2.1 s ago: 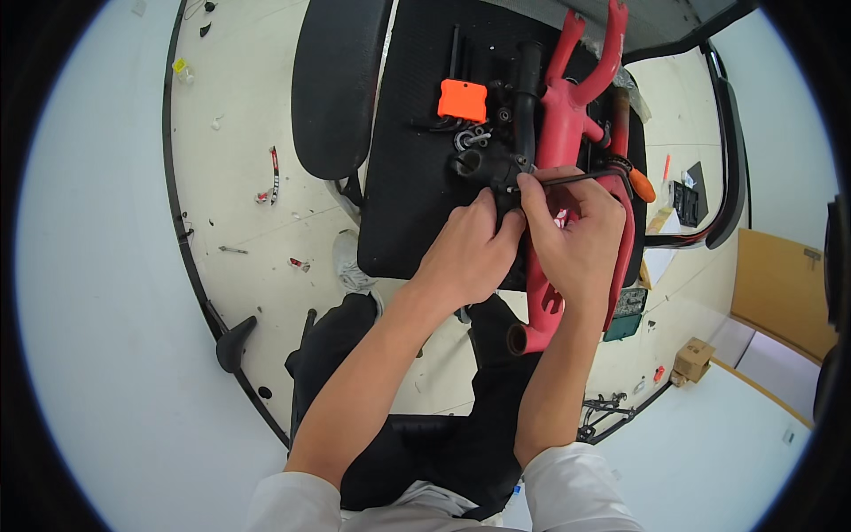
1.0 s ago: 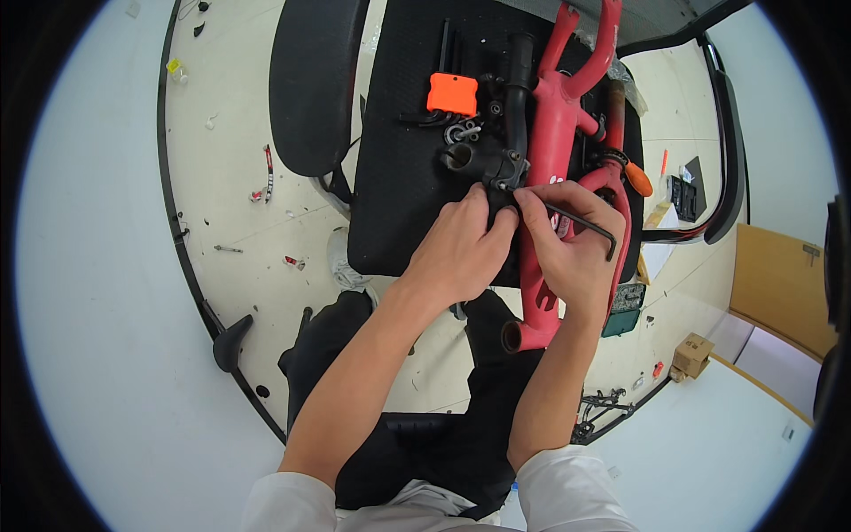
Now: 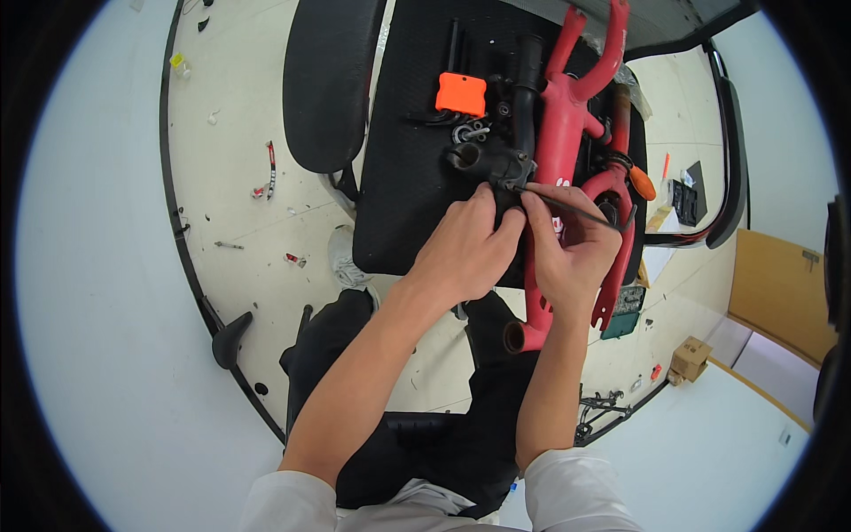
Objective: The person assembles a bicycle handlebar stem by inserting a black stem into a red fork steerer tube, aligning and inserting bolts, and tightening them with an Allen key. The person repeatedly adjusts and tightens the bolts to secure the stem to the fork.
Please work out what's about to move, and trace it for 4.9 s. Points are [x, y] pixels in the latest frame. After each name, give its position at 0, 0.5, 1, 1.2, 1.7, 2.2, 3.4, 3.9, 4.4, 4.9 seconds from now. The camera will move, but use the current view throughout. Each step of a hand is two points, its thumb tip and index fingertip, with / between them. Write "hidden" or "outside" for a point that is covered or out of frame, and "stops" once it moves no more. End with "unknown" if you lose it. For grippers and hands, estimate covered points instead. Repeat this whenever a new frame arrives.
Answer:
right hand: [528, 197]/[531, 189] [524, 197]/[530, 192] [532, 198]/[537, 199] [533, 200]/[539, 197] [538, 202]/[543, 199] [537, 198]/[542, 195] [533, 202]/[540, 193] [539, 199]/[542, 196] [541, 201]/[544, 195] [540, 210]/[546, 199]

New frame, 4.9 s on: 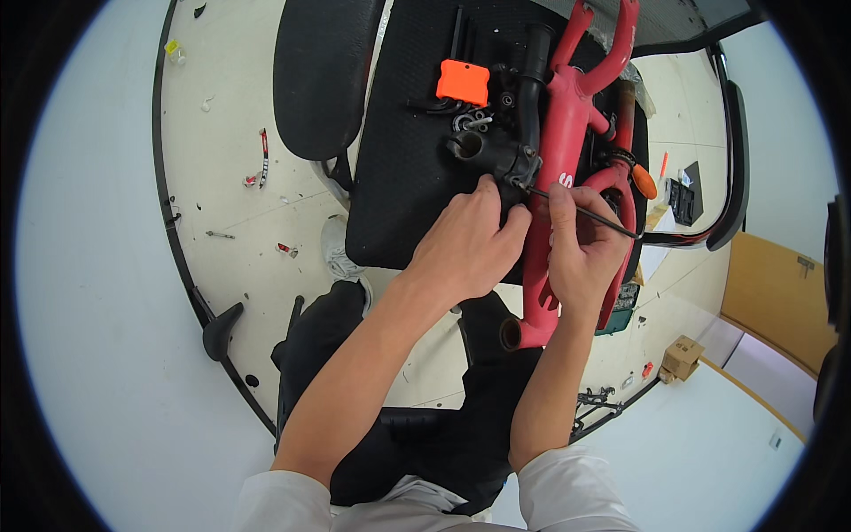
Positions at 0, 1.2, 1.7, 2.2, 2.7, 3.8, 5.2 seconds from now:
black Allen key: [592, 214] [612, 202] [570, 187] [554, 183] [613, 197] [589, 175] [591, 180]
black handlebar: [520, 169] [516, 170] [515, 169] [465, 126] [481, 139] [507, 166] [510, 172]
black stem body: [485, 150] [480, 150] [480, 150] [456, 134] [463, 137] [476, 148] [478, 151]
black stem faceplate: [531, 165] [524, 169] [523, 165] [468, 123] [487, 139] [515, 164] [519, 174]
small stem bolt: [525, 188] [512, 183] [515, 181] [507, 179] hidden hidden hidden
left hand: [517, 205]/[490, 216] [512, 204]/[487, 208] [512, 204]/[487, 208] [458, 150]/[448, 182] [477, 169]/[460, 191] [505, 200]/[480, 201] [514, 205]/[486, 200]
right hand: [543, 205]/[550, 194] [574, 190]/[561, 190] [528, 191]/[531, 187] [526, 192]/[534, 190] [640, 176]/[604, 170] [548, 162]/[550, 149] [549, 158]/[546, 159]

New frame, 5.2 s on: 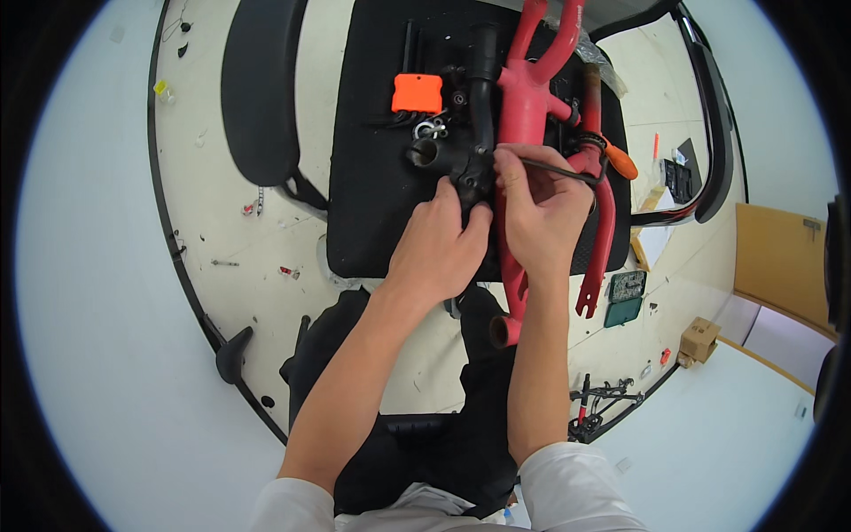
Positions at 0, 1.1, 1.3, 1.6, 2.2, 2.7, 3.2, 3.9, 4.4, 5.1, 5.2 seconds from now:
black Allen key: [551, 168] [547, 187] [547, 185] [536, 159] [498, 174] [511, 151] [517, 123] [527, 124] [530, 140] [527, 132] [517, 140]
black handlebar: [475, 173] [472, 169] [471, 170] [469, 168] [458, 156] stops
small stem bolt: [481, 150] [481, 153] [478, 152] [476, 149] [451, 133] [440, 131] [450, 131] stops
left hand: [480, 204]/[457, 204] [480, 185]/[465, 212] [476, 190]/[463, 208] [476, 181]/[459, 203] [445, 164]/[455, 201] [448, 163]/[450, 208] [450, 164]/[451, 209] [450, 166]/[456, 197] [454, 169]/[456, 190] [449, 177]/[460, 191] [451, 176]/[462, 183]
right hand: [503, 152]/[504, 154] [498, 162]/[503, 159] [496, 160]/[501, 157] [493, 149]/[500, 154] [471, 155]/[469, 137] [483, 151]/[503, 127] [472, 131]/[485, 124] [481, 121]/[485, 108] [476, 130]/[486, 127] [478, 137]/[471, 126] [472, 139]/[462, 124]

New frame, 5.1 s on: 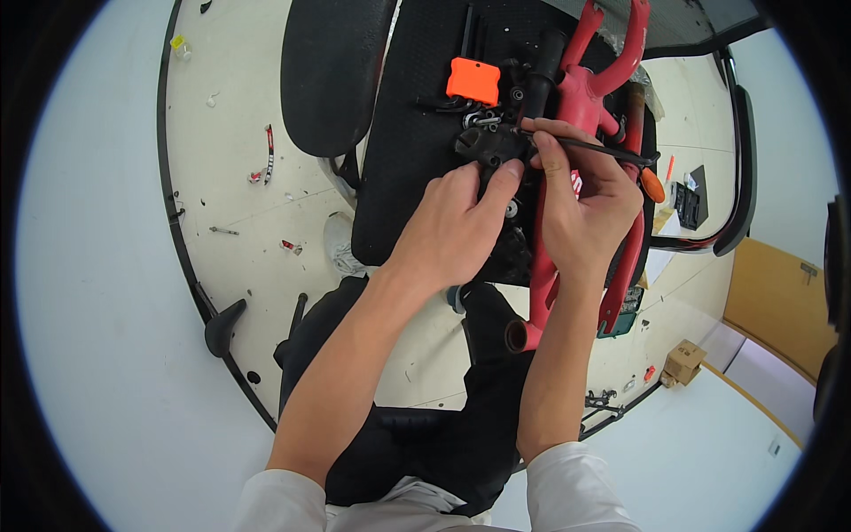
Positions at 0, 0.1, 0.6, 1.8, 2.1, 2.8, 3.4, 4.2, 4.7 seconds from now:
black Allen key: [593, 146] [583, 152] [592, 138] [497, 51] stops
left hand: [501, 174]/[504, 189] [505, 174]/[509, 182] [507, 171]/[505, 190] [517, 179]/[497, 206] [517, 181]/[495, 212] [519, 180]/[496, 214] [515, 181]/[497, 208] [517, 182]/[504, 200] [516, 180]/[495, 212]
right hand: [542, 140]/[536, 128] [536, 141]/[529, 124] [542, 137]/[549, 123] [528, 148]/[537, 142] [527, 152]/[535, 136] [530, 147]/[539, 141] [526, 149]/[540, 135] [526, 150]/[534, 139] [532, 149]/[542, 144]

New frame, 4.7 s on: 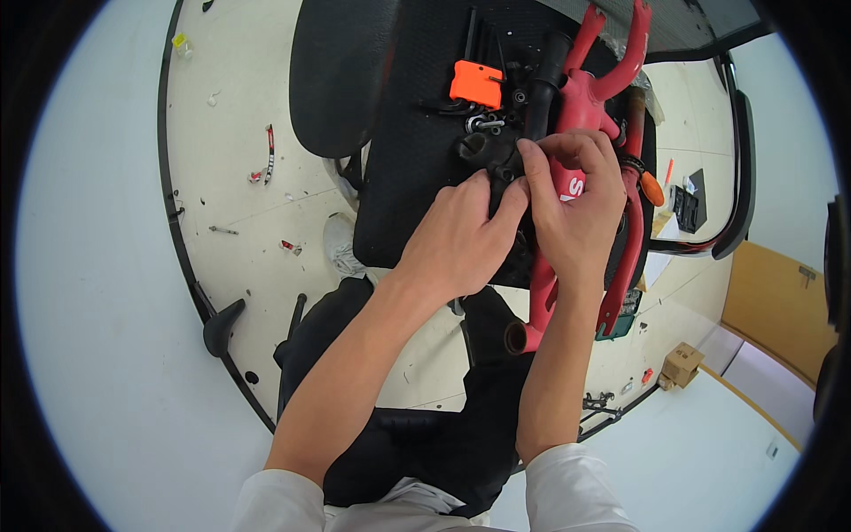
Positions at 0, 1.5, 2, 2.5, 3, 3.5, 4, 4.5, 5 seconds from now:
black handlebar: [517, 161] [513, 160] [516, 160] [483, 133] [461, 118] [463, 126] [481, 147] [523, 169] [526, 178]
black stem body: [487, 149] [483, 149] [485, 150] [471, 136] [465, 143] [463, 147] [480, 158] [502, 149] [499, 156]
black stem faceplate: hidden hidden hidden [484, 133] [457, 117] [460, 125] [482, 145] [526, 162] [533, 179]
small stem bolt: [520, 141] [526, 146] [521, 142] [518, 187] hidden hidden hidden hidden hidden
left hand: [518, 183]/[497, 214] [517, 181]/[499, 205] [519, 183]/[497, 210] [471, 137]/[456, 176] [436, 120]/[437, 167] [440, 124]/[431, 176] [458, 155]/[460, 174] [504, 192]/[502, 189] [477, 186]/[485, 143]
right hand: [535, 152]/[544, 147] [529, 156]/[540, 139] [532, 155]/[540, 143] [532, 193]/[537, 184] [490, 194]/[495, 165] [494, 194]/[494, 168] [495, 178]/[531, 128] [512, 174]/[538, 137] [518, 180]/[534, 149]

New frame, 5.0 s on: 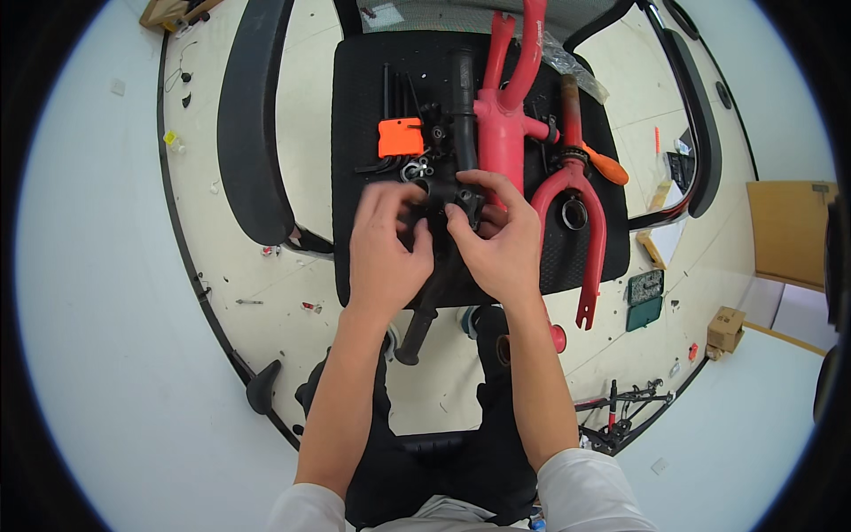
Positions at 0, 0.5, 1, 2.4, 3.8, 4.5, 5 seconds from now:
black handlebar: [463, 206] [448, 212] [476, 207] [442, 186] [440, 196] stops
black stem body: [428, 196] [408, 206] [385, 213] stops
black stem faceplate: [468, 205] [451, 214] [489, 198] [543, 208] [568, 206] [554, 207] [556, 208]
left hand: [424, 225]/[418, 187] [401, 226]/[398, 188] [472, 242]/[443, 221] [459, 205]/[446, 217] [430, 193]/[450, 236] [431, 200]/[452, 228] [434, 201]/[452, 229]
right hand: [453, 211]/[462, 178] [447, 222]/[451, 195] [481, 199]/[491, 180] [519, 188]/[540, 201] [590, 185]/[551, 185] [577, 195]/[524, 165] [580, 185]/[503, 165]

